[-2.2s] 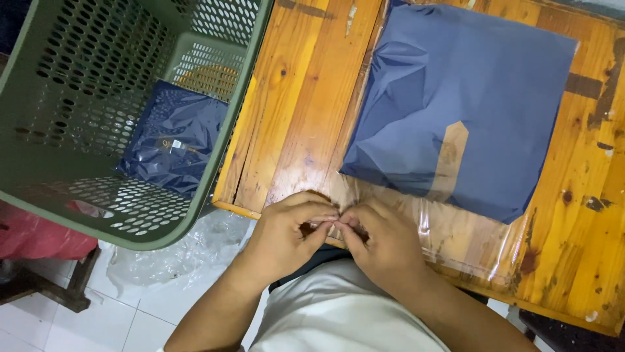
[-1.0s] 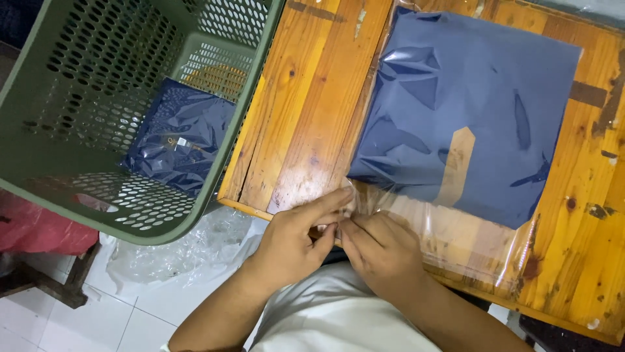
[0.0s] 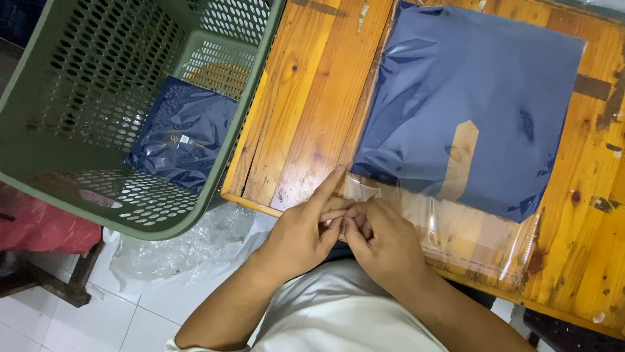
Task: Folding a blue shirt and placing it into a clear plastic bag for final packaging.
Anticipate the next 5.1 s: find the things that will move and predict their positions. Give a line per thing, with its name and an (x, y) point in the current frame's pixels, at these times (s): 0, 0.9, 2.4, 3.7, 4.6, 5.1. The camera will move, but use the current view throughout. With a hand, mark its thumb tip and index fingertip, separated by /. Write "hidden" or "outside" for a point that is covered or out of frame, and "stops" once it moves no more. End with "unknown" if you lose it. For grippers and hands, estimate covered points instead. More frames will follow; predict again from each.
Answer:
folded blue shirt in clear plastic bag: (466, 127) (466, 128) (466, 131) (502, 134) (524, 139) (486, 133)
thin clear adhesive backing strip: hidden hidden hidden (596, 311) (530, 283) (561, 320)
left hand: (338, 220)/(342, 169) (338, 217)/(347, 210) (345, 214)/(348, 215) (475, 285)/(493, 262) (562, 305)/(597, 268) (471, 252)/(490, 243)
right hand: (349, 223)/(353, 218) (347, 217)/(350, 212) (348, 222)/(348, 224) outside (504, 281)/(499, 281) (581, 342)/(563, 351)

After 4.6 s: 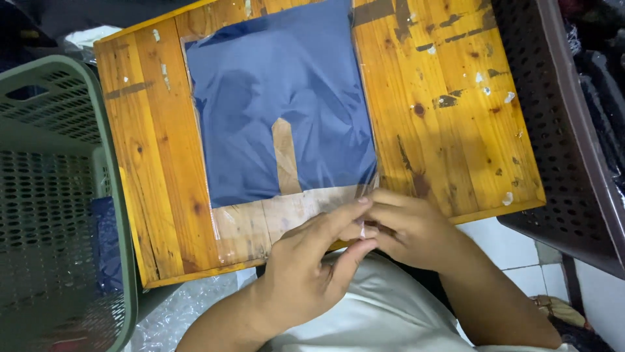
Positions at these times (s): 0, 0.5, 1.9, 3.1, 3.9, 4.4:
thin clear adhesive backing strip: (364, 231) (414, 244) hidden hidden hidden hidden
left hand: (371, 244)/(364, 202) (337, 222)/(350, 204) (209, 218)/(205, 203) (211, 226)/(217, 221) (210, 241)/(212, 249) (220, 245)/(229, 235)
right hand: (364, 234)/(372, 233) (427, 258)/(432, 269) (467, 256)/(465, 232) (386, 207)/(384, 203) stops

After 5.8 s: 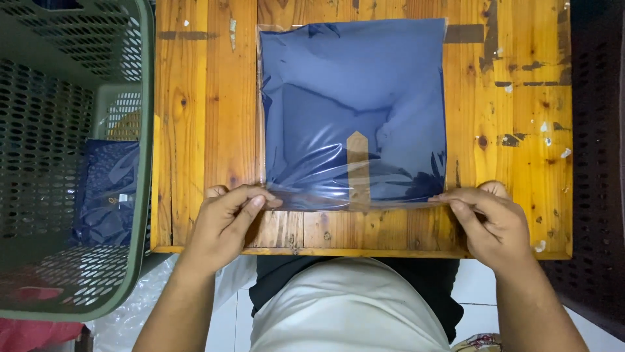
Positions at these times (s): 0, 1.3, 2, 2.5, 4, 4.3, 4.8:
left hand: (261, 199)/(277, 200) (248, 183)/(262, 192) (259, 197)/(268, 204) (261, 178)/(273, 188) (262, 185)/(268, 196) (263, 187)/(268, 196) (236, 184)/(231, 179)
right hand: (451, 203)/(437, 200) (468, 172)/(460, 177) (471, 175)/(463, 178) (466, 168)/(458, 171) (458, 176)/(455, 180) (457, 178)/(455, 182) (464, 177)/(464, 180)

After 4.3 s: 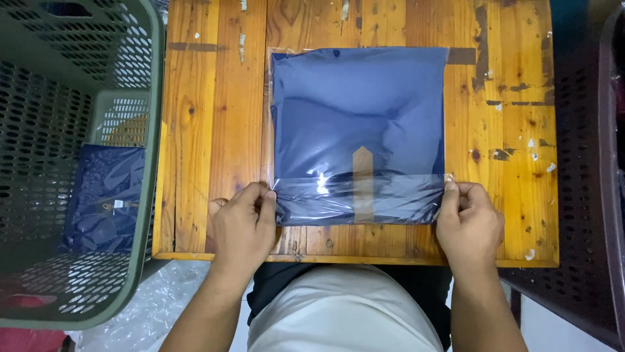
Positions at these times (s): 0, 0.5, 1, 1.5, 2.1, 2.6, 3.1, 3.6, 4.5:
left hand: (269, 194)/(273, 204) (243, 192)/(238, 187) (343, 228)/(330, 175) (315, 174)/(321, 147) (365, 197)/(354, 134) (362, 194)/(354, 137) (357, 118)/(363, 69) (363, 103)/(360, 69) (342, 102)/(321, 62)
right hand: (454, 189)/(451, 194) (460, 188)/(459, 191) (387, 226)/(397, 179) (431, 204)/(457, 148) (358, 192)/(380, 131) (358, 190)/(378, 134) (381, 119)/(369, 90) (365, 103)/(366, 75) (374, 100)/(376, 64)

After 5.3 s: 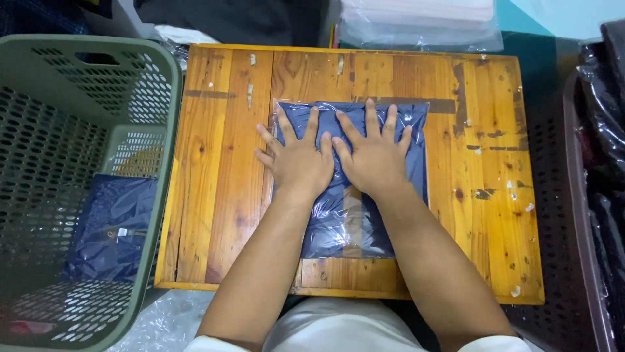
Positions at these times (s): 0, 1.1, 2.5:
folded blue shirt in clear plastic bag: (350, 177) (358, 181) (354, 203)
left hand: (325, 134)/(313, 112) (369, 252)/(371, 232) (277, 222)/(272, 214)
right hand: (335, 137)/(339, 113) (494, 164)/(486, 142) (431, 207)/(470, 178)

